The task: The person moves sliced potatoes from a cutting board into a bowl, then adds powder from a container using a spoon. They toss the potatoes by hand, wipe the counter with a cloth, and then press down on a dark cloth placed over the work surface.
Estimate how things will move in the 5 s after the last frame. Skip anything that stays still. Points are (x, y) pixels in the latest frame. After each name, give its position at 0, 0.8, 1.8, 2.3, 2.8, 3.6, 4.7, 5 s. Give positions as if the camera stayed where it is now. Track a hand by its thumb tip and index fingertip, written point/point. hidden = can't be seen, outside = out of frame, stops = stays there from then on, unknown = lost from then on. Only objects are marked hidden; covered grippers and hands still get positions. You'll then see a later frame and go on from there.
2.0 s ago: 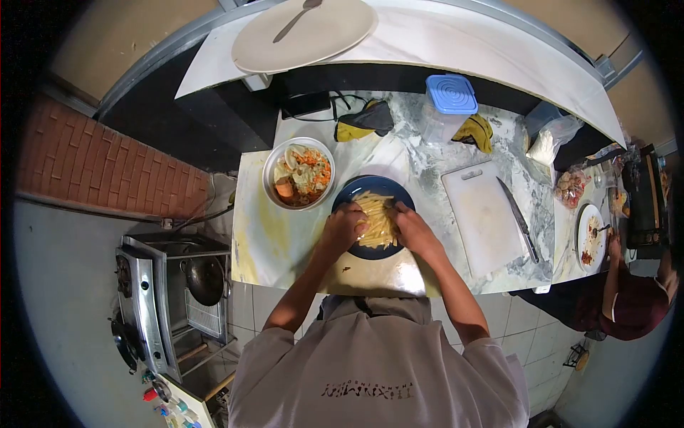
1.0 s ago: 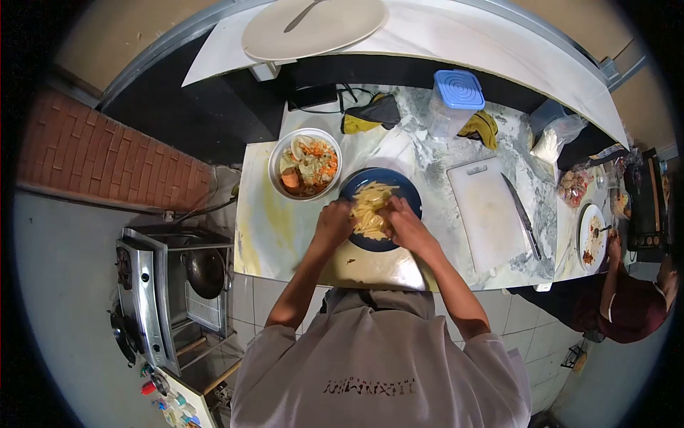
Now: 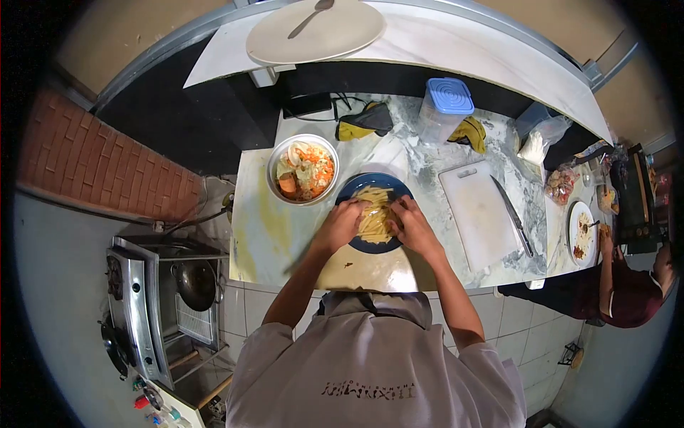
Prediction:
left hand: (358, 215)/(366, 201) (366, 221)/(372, 202) (371, 221)/(370, 193) (374, 225)/(373, 194) (366, 219)/(369, 187) (369, 213)/(370, 189) (361, 221)/(367, 198) (364, 228)/(370, 202)

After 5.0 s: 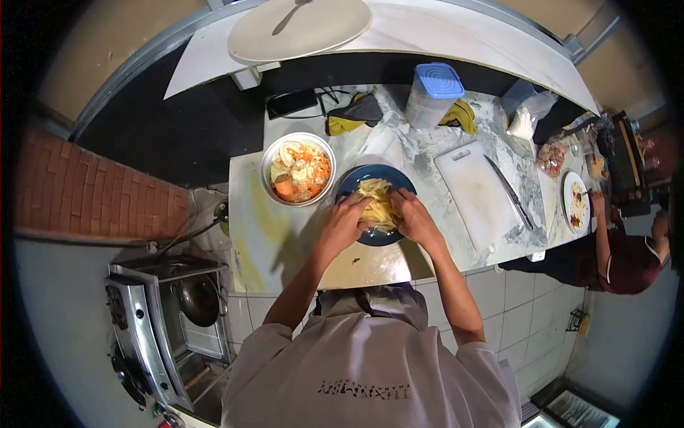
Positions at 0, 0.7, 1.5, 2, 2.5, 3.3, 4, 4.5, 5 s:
left hand: (368, 222)/(372, 195) (366, 219)/(363, 194) (361, 217)/(359, 195) (376, 219)/(362, 187) (369, 207)/(363, 183) (364, 206)/(355, 181) (365, 205)/(360, 184) (373, 219)/(363, 189) (369, 215)/(365, 192)
right hand: (396, 216)/(390, 192) (392, 210)/(385, 185) (389, 211)/(381, 186) (386, 217)/(381, 180) (390, 209)/(387, 184) (390, 214)/(388, 185) (391, 209)/(380, 189) stops

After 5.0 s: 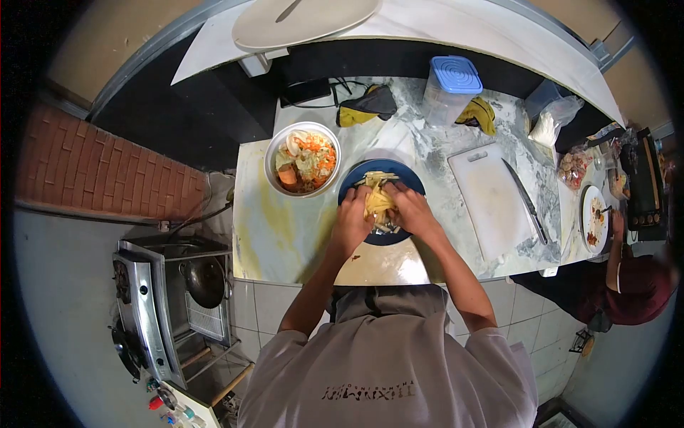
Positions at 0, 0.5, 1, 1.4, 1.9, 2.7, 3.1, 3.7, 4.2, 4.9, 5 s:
left hand: (372, 212)/(369, 187) (376, 212)/(370, 182) (371, 216)/(368, 185) (368, 212)/(365, 186) (363, 200)/(366, 188) (358, 203)/(357, 189) (365, 216)/(365, 198) (365, 218)/(371, 199) (375, 224)/(380, 202) (392, 223)/(390, 192) (394, 220)/(392, 189)
right hand: (393, 210)/(387, 183) (397, 210)/(388, 187) (392, 213)/(391, 190) (395, 204)/(395, 190) (392, 215)/(388, 194) (384, 214)/(379, 193) (387, 214)/(381, 194) (400, 221)/(390, 200) (405, 215)/(399, 197) (404, 198)/(400, 188) (406, 196)/(402, 188)

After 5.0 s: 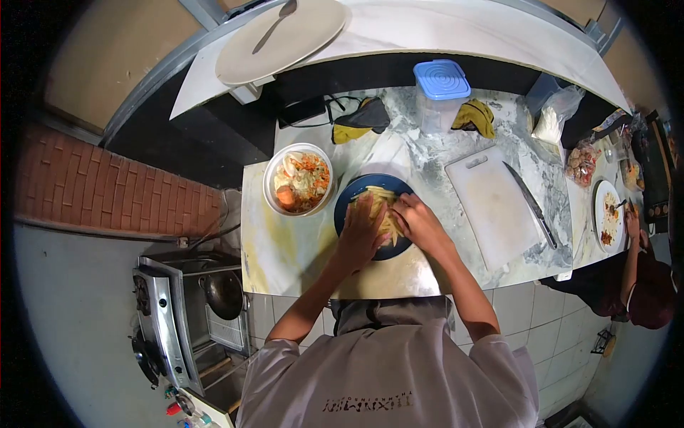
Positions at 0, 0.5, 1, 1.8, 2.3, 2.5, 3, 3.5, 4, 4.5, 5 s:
dark blue bowl: (376, 216) (378, 216) (377, 216) (378, 218) (368, 237) (354, 247) (311, 263) (298, 261) (291, 255) (281, 251) (279, 251)
bunch of potato strips: (379, 213) (379, 213) (385, 213) (378, 219) (368, 240) (353, 250) (310, 265) (299, 263) (293, 256) (282, 251) (281, 249)
left hand: (390, 235)/(386, 203) (405, 227)/(399, 193) (395, 223)/(380, 192) (348, 240)/(341, 234) (336, 256)/(329, 250) (322, 266)/(316, 260) (284, 285)/(279, 277) (274, 280)/(270, 274) (266, 274)/(262, 268) (259, 272)/(256, 265) (258, 288)/(271, 269)
right hand: (399, 211)/(395, 202) (417, 203)/(416, 198) (415, 208)/(421, 198) (409, 208)/(408, 207) (401, 227)/(402, 223) (386, 236)/(387, 233) (338, 249)/(339, 251) (322, 249)/(325, 250) (313, 245)/(318, 243) (307, 240)/(317, 239) (371, 254)/(358, 249)

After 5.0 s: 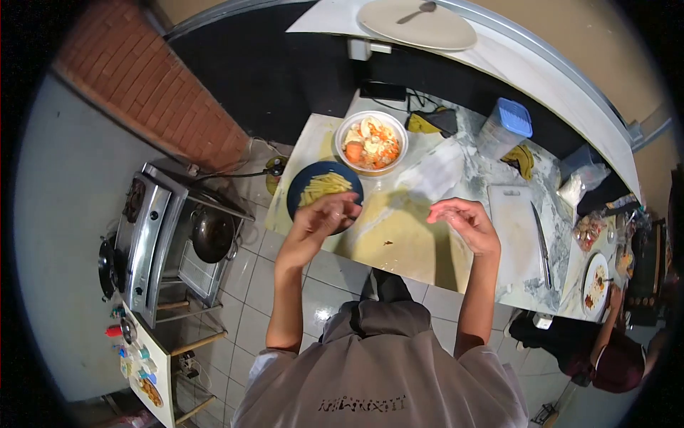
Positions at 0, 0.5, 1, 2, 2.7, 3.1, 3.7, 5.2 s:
dark gray and yellow cloth: (433, 122) (433, 122) (433, 120) (429, 121) (461, 233) (460, 297) (417, 293) (444, 237)
left hand: (335, 205)/(347, 196) (416, 215)/(420, 202) (421, 226)/(426, 215) (380, 281)/(382, 270) (426, 215)/(428, 198) (451, 274)/(446, 277) (411, 294)/(400, 291) (403, 277)/(399, 270)
right hand: (447, 213)/(434, 207) (462, 202)/(459, 190) (448, 140)/(449, 128) (439, 130)/(436, 114) (472, 210)/(472, 210) (466, 287)/(473, 280) (459, 298)/(461, 280) (467, 289)/(468, 283)

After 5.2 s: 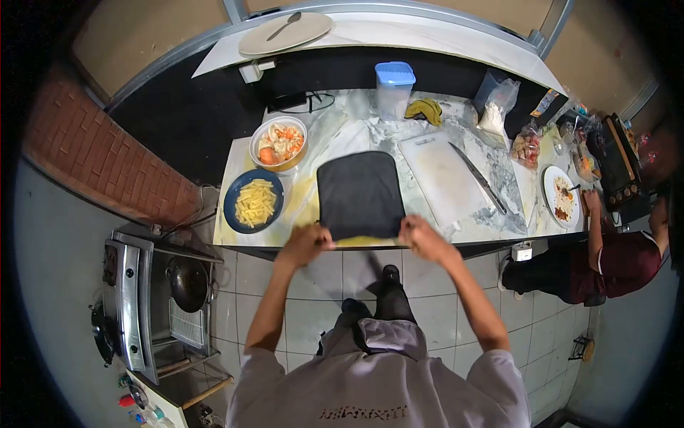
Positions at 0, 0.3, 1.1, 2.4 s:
dark gray and yellow cloth: (360, 196) (361, 199) (363, 152) (396, 195)
left hand: (333, 243)/(328, 238) (358, 222)/(358, 205) (362, 141)/(360, 124) (405, 195)/(399, 175)
right hand: (404, 236)/(403, 230) (368, 225)/(369, 207) (368, 144)/(370, 126) (410, 198)/(408, 176)

